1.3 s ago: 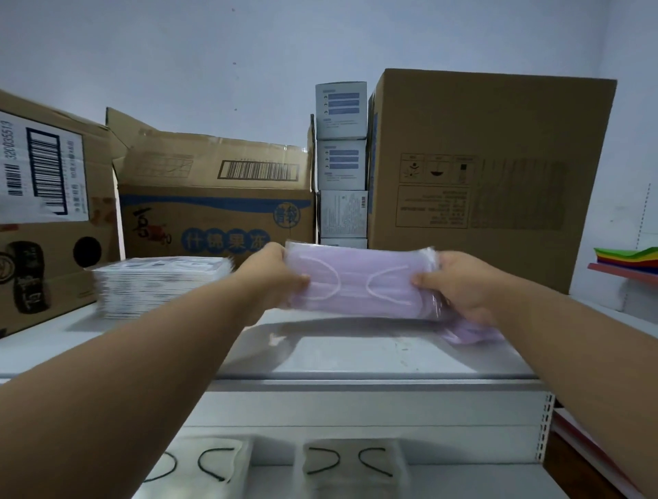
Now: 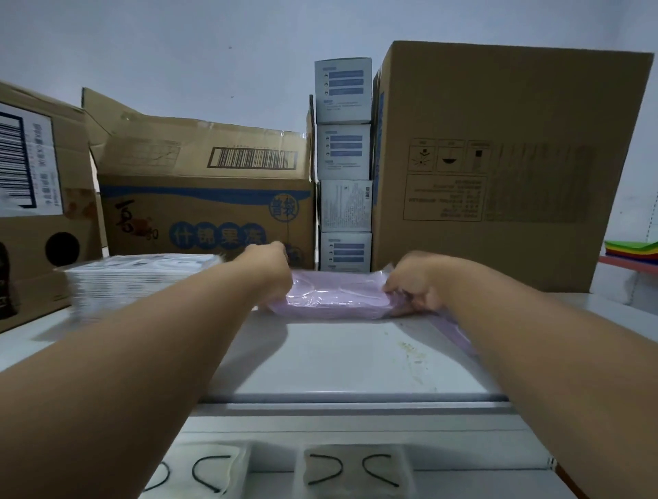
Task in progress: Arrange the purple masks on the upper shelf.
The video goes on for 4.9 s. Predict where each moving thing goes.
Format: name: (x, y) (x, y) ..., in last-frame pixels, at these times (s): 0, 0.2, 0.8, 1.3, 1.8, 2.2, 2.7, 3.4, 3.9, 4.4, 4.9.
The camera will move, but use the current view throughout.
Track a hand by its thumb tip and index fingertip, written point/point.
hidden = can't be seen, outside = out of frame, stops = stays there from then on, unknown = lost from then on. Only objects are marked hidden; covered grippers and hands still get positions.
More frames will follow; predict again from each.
bundle of wrapped purple masks: (337, 294) (350, 292) (340, 298) stops
bundle of wrapped purple masks: (454, 334) (454, 334) (454, 334) (454, 334) (595, 331) (629, 324) (610, 276) (333, 282) (283, 328) (281, 325) (324, 264)
left hand: (271, 285)/(278, 261) (290, 284)/(302, 283) (297, 270)/(308, 258) (422, 294)/(425, 300) (515, 286)/(517, 300) (507, 291)/(514, 306) (507, 259)/(471, 230) (270, 277)/(250, 234) (270, 312)/(276, 285) (264, 315)/(275, 300) (277, 249)/(292, 251)
right hand: (390, 295)/(390, 293) (403, 296)/(400, 290) (405, 268)/(410, 280) (487, 277)/(479, 288) (517, 296)/(522, 317) (535, 299)/(519, 290) (504, 256)/(498, 243) (401, 267)/(413, 247) (389, 310)/(386, 275) (400, 304)/(387, 286) (385, 250)/(393, 253)

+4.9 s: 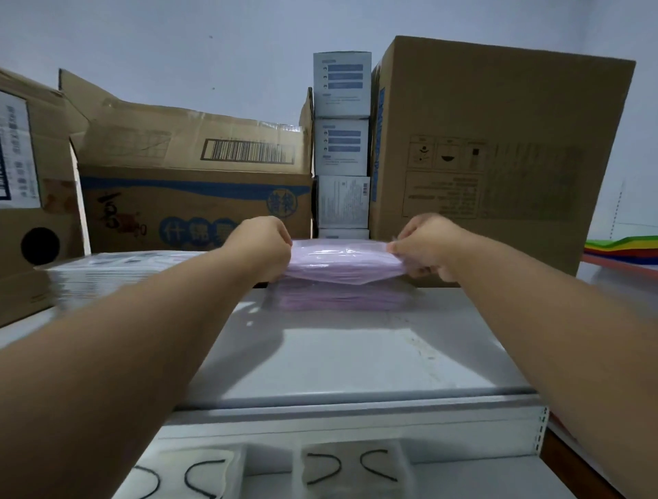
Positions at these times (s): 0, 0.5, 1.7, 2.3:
bundle of wrapped purple masks: (339, 297) (339, 297) (343, 243) (343, 308)
bundle of wrapped purple masks: (341, 260) (344, 275) (343, 279) (343, 281)
left hand: (278, 246)/(294, 248) (301, 264)/(291, 274) (287, 307)/(310, 266) (305, 276)/(285, 275)
right hand: (388, 247)/(397, 249) (382, 257)/(389, 277) (399, 308)/(379, 264) (386, 279)/(395, 282)

